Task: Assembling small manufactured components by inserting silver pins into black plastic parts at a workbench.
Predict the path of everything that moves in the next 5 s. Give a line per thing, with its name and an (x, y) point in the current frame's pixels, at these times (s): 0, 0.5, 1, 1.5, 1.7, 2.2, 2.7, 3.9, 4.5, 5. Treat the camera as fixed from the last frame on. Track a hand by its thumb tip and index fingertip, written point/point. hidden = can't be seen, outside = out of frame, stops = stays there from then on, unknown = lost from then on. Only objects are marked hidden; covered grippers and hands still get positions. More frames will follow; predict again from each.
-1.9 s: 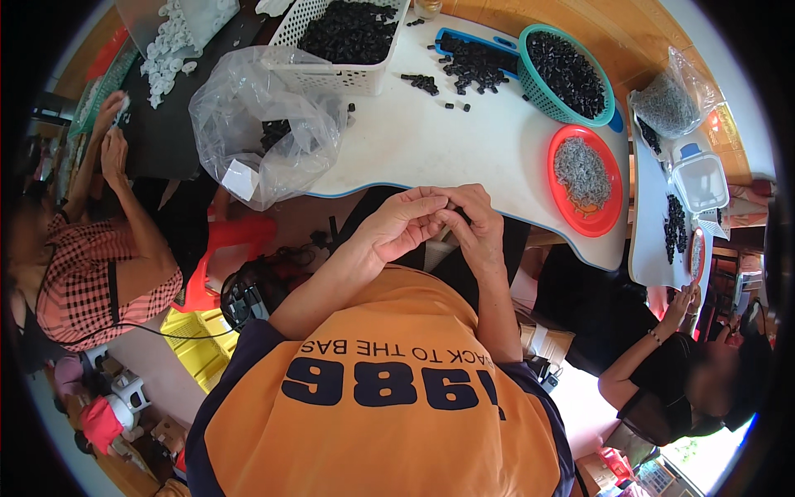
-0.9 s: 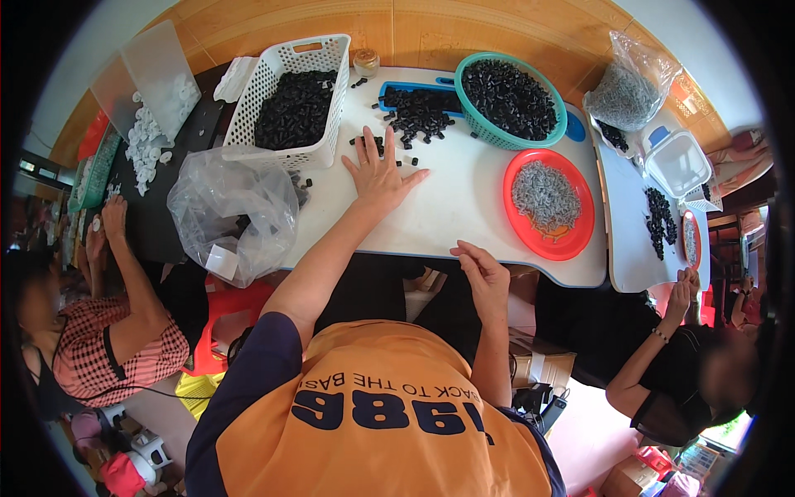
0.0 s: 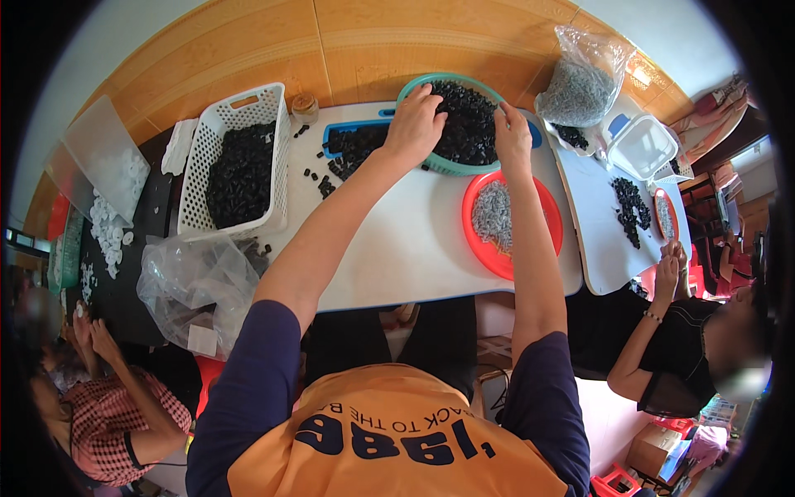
handful of black plastic parts: hidden (468, 110) (462, 103) (425, 154) (393, 215) (384, 208) (394, 218) (383, 216) stops
left hand: (442, 114)/(438, 95) (461, 84)/(457, 90) (456, 81)/(458, 83) (413, 131)/(415, 130) (382, 193)/(386, 192) (386, 201)/(385, 192) (359, 206)/(357, 191) (347, 204)/(341, 184) (288, 219)/(309, 193) (319, 247)/(324, 242)
right hand: (500, 110)/(504, 103) (485, 92)/(471, 91) (474, 84)/(465, 82) (442, 130)/(430, 127) (408, 189)/(396, 190) (395, 194)/(397, 190) (443, 189)/(429, 176) (419, 187)/(424, 168) (463, 196)/(455, 186) (481, 257)/(482, 244)

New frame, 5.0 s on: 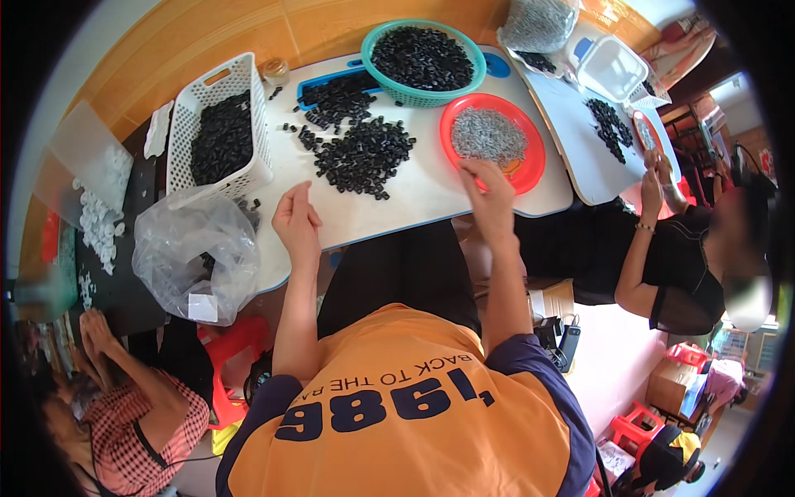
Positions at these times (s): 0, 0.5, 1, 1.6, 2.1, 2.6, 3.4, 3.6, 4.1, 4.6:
small silver pin: hidden hidden (487, 167) (476, 186) (422, 203) (402, 219) hidden hidden hidden hidden
black plastic housing: hidden hidden hidden hidden (400, 207) (400, 222) (363, 208) (361, 212) (359, 216) (367, 223)
black plastic insert: hidden hidden hidden hidden hidden hidden hidden hidden (411, 163) (387, 216)
left hand: (306, 190)/(310, 186) (367, 209)/(365, 205) (356, 217)/(354, 213) (384, 199)/(389, 193) (396, 218)/(396, 199) (394, 233)/(397, 217) (358, 219)/(359, 202) (357, 222)/(357, 208) (354, 225)/(356, 212) (358, 231)/(361, 216)
right hand: (466, 172)/(464, 160) (511, 178)/(513, 174) (485, 171)/(484, 166) (478, 194)/(478, 183) (429, 207)/(426, 192) (413, 225)/(408, 214) (430, 192)/(423, 188) (420, 176)/(419, 164) (413, 167)/(414, 161) (390, 220)/(380, 207)

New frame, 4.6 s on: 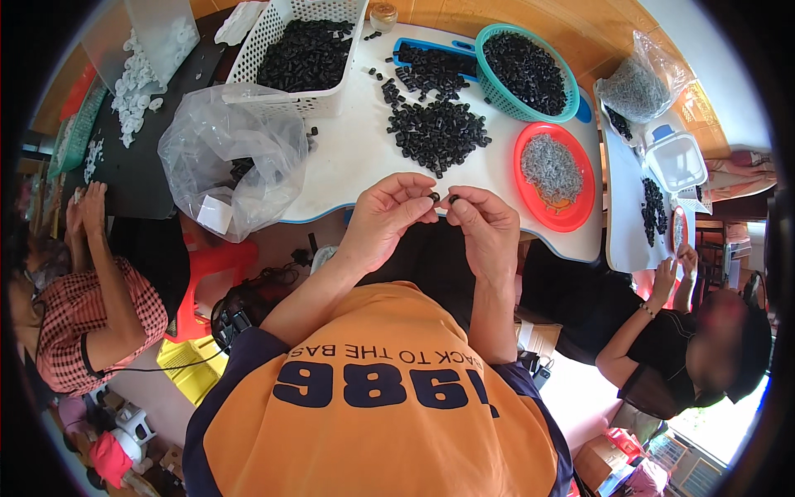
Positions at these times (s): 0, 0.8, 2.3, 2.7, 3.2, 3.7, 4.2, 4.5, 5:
black plastic housing: (434, 198) (432, 209) (439, 233) (438, 237) (441, 250) (438, 243) (430, 223) stops
black plastic insert: (453, 200) (438, 211) (448, 237) (446, 239) (451, 252) (448, 245) hidden hidden hidden
left hand: (422, 201)/(429, 189) (423, 211)/(432, 198) (426, 235)/(437, 222) (425, 240)/(441, 224) (426, 248)/(441, 244) (421, 237)/(431, 238) (415, 217)/(423, 219) (413, 219)/(418, 219) (409, 218)/(413, 215)
right hand: (455, 205)/(450, 188) (433, 222)/(438, 210) (427, 247)/(429, 221) (425, 257)/(429, 222) (429, 266)/(432, 239) (426, 259)/(428, 233) (435, 235)/(444, 221) (434, 233)/(437, 222) (432, 229)/(440, 202)

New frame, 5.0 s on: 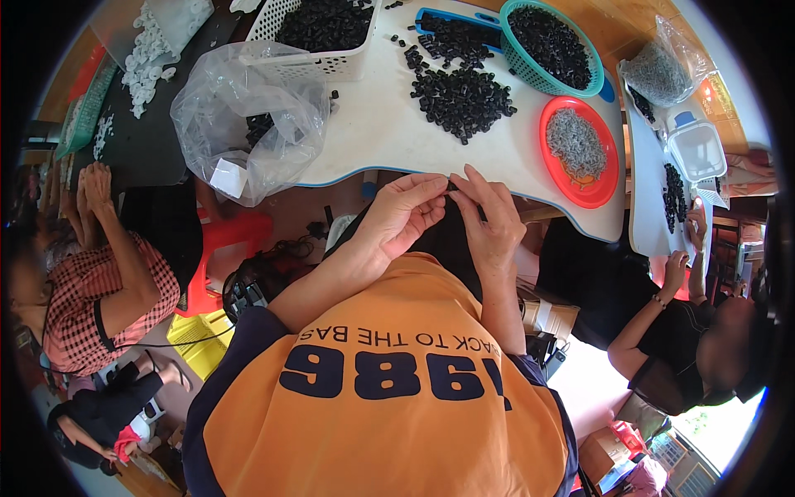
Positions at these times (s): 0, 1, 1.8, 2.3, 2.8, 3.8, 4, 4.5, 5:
black plastic housing: (450, 185) (451, 199) (447, 190) (445, 185) (445, 187) (439, 203) (438, 204) (441, 208) (448, 209)
left hand: (434, 181)/(439, 179) (438, 200)/(444, 188) (435, 188)/(443, 182) (431, 185)/(435, 179) (428, 187)/(434, 180) (430, 202)/(434, 192) (426, 206)/(433, 195) (429, 211)/(437, 200) (433, 212)/(439, 203)
right hand: (458, 193)/(468, 164) (443, 218)/(445, 187) (444, 203)/(455, 181) (454, 197)/(457, 182) (453, 199)/(459, 179) (433, 220)/(439, 191) (432, 220)/(440, 194) (435, 224)/(442, 196) (440, 225)/(447, 200)

